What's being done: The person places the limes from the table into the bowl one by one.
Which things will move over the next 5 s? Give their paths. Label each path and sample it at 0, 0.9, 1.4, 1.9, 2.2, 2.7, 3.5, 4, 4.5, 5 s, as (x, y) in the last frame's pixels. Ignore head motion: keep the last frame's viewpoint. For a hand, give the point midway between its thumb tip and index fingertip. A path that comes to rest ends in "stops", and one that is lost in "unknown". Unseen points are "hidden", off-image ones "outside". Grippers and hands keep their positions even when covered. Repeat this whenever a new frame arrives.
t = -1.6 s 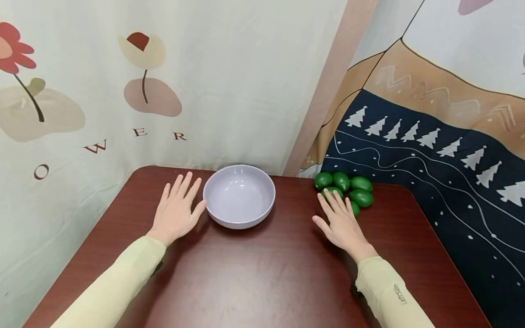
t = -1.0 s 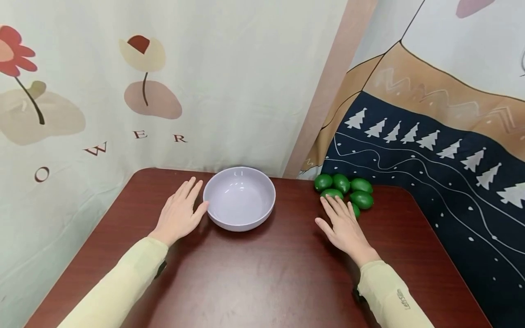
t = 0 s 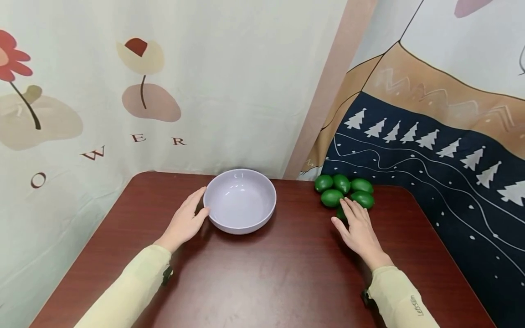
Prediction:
green lime: (346, 213) (346, 213) (346, 212) (346, 212) (347, 212) (346, 213) (342, 210) (336, 208) (331, 204) (323, 200)
right hand: (330, 210) (341, 208) (340, 210) (340, 210) (340, 211) (341, 212) (337, 209) (332, 206) (324, 203) (316, 200)

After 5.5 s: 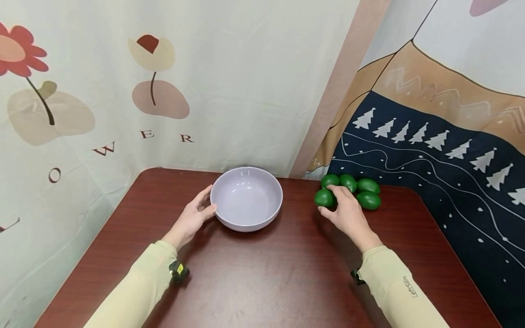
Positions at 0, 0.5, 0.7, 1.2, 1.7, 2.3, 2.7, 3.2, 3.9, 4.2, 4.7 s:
green lime: (326, 198) (319, 196) (316, 195) (310, 195) (303, 195) (295, 196) (290, 196) (282, 196) (276, 197) (271, 199) (266, 202)
right hand: (317, 197) (310, 196) (307, 195) (300, 194) (293, 194) (285, 195) (279, 196) (272, 196) (264, 198) (260, 200) (256, 202)

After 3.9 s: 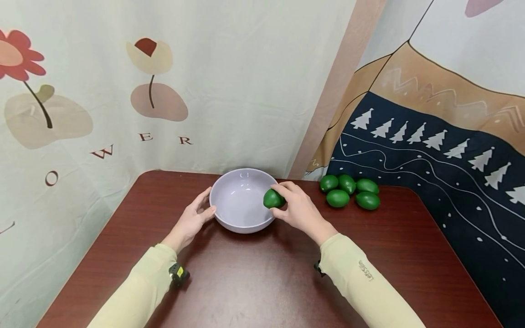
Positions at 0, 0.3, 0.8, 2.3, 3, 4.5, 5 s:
green lime: (275, 199) (271, 200) (266, 204) (256, 212) (253, 216) stops
right hand: (263, 199) (259, 201) (255, 204) (244, 213) (243, 217) (241, 213) (249, 210)

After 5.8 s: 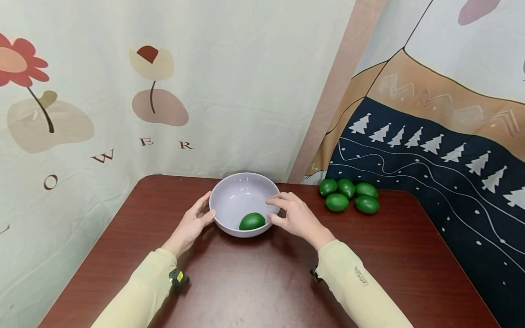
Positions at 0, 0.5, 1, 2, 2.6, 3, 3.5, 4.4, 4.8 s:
right hand: (261, 211) (273, 206) (287, 202) (315, 199) (324, 198) stops

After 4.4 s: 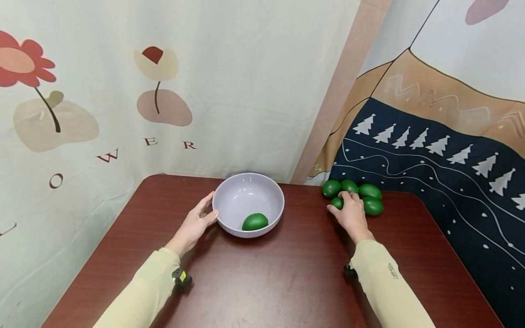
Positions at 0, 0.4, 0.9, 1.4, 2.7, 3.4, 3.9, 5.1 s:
green lime: (340, 203) (340, 203) (340, 204) (340, 204) (335, 202) (331, 200) (329, 198) (317, 195)
right hand: (329, 201) (330, 201) (332, 202) (332, 202) (326, 199) (322, 196) (319, 195) (307, 192)

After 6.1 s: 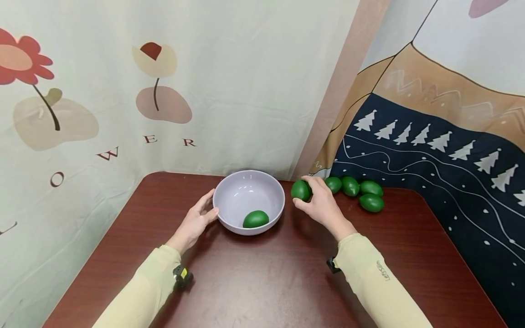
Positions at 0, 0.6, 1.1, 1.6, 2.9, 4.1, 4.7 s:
green lime: (301, 190) (291, 191) (285, 192) (280, 195) (273, 198) (270, 202) (268, 205)
right hand: (291, 189) (280, 190) (274, 193) (269, 195) (262, 198) (258, 202) (257, 205)

